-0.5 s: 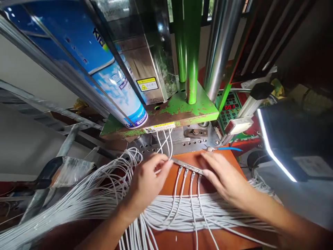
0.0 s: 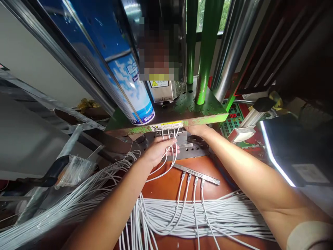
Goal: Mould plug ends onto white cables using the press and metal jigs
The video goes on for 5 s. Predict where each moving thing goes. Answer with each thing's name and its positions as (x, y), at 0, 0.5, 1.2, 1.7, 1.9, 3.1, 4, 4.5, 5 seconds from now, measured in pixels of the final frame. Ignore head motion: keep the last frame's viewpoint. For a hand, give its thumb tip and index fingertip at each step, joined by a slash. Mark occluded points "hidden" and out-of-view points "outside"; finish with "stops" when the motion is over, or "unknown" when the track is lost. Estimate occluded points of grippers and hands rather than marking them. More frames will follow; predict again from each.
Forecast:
metal jig bar: (197, 174) (197, 174) (197, 174) (197, 174) (197, 174) (197, 174) (191, 172) (188, 173) (188, 172)
bunch of four white cables: (170, 144) (170, 149) (177, 188) (184, 192) (186, 204) (71, 166) hidden hidden hidden
white plastic moulding runner: hidden hidden (190, 158) (260, 175) (308, 188) hidden hidden hidden hidden
left hand: (178, 140)/(176, 142) (176, 144)/(180, 148) (182, 198)/(184, 206) (174, 192)/(183, 198) (167, 194)/(185, 190) (100, 168)/(82, 151) (195, 187)/(191, 193) (203, 197)/(197, 196) (198, 189)/(200, 193)
right hand: (181, 122)/(181, 125) (185, 126)/(184, 128) (197, 160)/(201, 166) (273, 169)/(248, 169) (319, 186)/(300, 184) (222, 184)/(213, 180) (208, 186)/(206, 188) (207, 185)/(204, 185) (208, 187)/(205, 190)

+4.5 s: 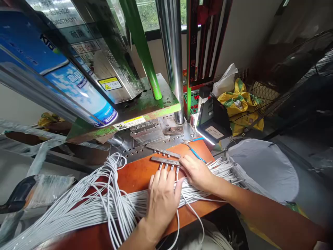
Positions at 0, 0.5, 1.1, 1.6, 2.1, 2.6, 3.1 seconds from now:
metal jig bar: (166, 161) (165, 160) (163, 148) hidden hidden hidden hidden
bunch of four white cables: (169, 176) (169, 176) (168, 167) (149, 140) (152, 139) (166, 163) (166, 164)
left hand: (179, 176)/(175, 177) (175, 172)/(178, 174) (180, 189)/(177, 180) (152, 135)/(152, 140) (142, 136)/(146, 130) (139, 135)/(141, 138) (140, 137)/(143, 130)
right hand: (182, 166)/(180, 167) (183, 168)/(181, 170) (180, 148)/(176, 149) unknown

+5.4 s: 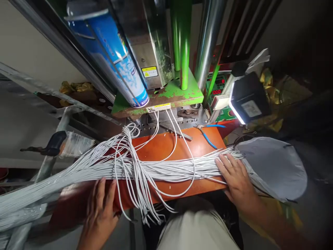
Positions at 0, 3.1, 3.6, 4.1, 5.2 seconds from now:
metal jig bar: (175, 132) (175, 132) (175, 132) (178, 131) (196, 140)
bunch of four white cables: (151, 212) hidden (192, 163) (182, 160) (186, 161)

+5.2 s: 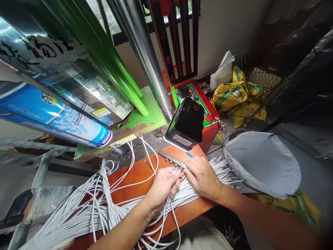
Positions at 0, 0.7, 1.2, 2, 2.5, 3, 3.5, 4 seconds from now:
metal jig bar: (174, 160) (172, 161) (173, 161) (171, 163) (169, 167) (167, 165) (167, 166) (165, 169)
bunch of four white cables: (172, 183) (168, 182) (167, 182) (164, 184) (163, 188) (164, 185) (165, 187) (166, 188)
left hand: (183, 170)/(181, 180) (175, 170)/(173, 178) (169, 165)/(169, 172) (172, 171)/(163, 176) (172, 166)/(166, 178) (163, 165)/(161, 176) (163, 165)/(159, 178) (162, 171)/(160, 177)
right hand: (186, 169)/(186, 173) (185, 169)/(185, 171) (186, 168)/(183, 168) (184, 172)/(184, 176) (183, 176)/(184, 179) (185, 172)/(183, 173) (184, 173)/(185, 178) (182, 174)/(182, 175)

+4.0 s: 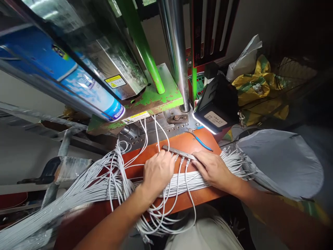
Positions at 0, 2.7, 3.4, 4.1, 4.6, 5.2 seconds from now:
bunch of four white cables: (152, 131) (139, 131) (137, 172) (163, 179) (163, 179) (161, 195)
white plastic moulding runner: hidden hidden (145, 148) (214, 154) hidden hidden
left hand: (174, 155)/(172, 162) (142, 113)/(148, 119) (139, 171)/(151, 177) (146, 175)/(158, 171) (152, 176)/(157, 169) (148, 195)/(156, 185)
right hand: (194, 161)/(193, 162) (149, 99)/(151, 94) (181, 137)/(184, 141) (218, 144)/(212, 150) (245, 167)/(236, 162) (190, 177)/(188, 176)

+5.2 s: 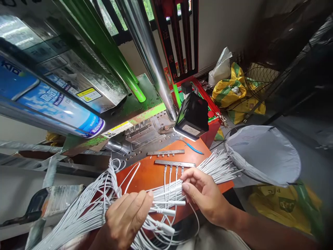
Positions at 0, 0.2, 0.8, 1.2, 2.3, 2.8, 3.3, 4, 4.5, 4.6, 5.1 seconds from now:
bunch of four white cables: (157, 206) (155, 207) (138, 210) (135, 200) (154, 189) (154, 186) (153, 187) (152, 185) (153, 187) (153, 186) (144, 172)
left hand: (146, 210)/(153, 198) (143, 209)/(150, 198) (123, 204)/(133, 195) (120, 199)/(132, 193) (162, 191)/(159, 198) (162, 192)/(161, 187) (158, 193)/(157, 188) (162, 187)/(159, 181) (160, 189)/(158, 183) (160, 187)/(158, 183) (151, 176)/(149, 182)
right hand: (182, 183)/(181, 182) (186, 181)/(182, 188) (177, 199)/(169, 189) (170, 204)/(159, 202) (175, 189)/(170, 196) (174, 185)/(166, 188) (174, 182)/(174, 195) (173, 184)/(167, 190) unknown

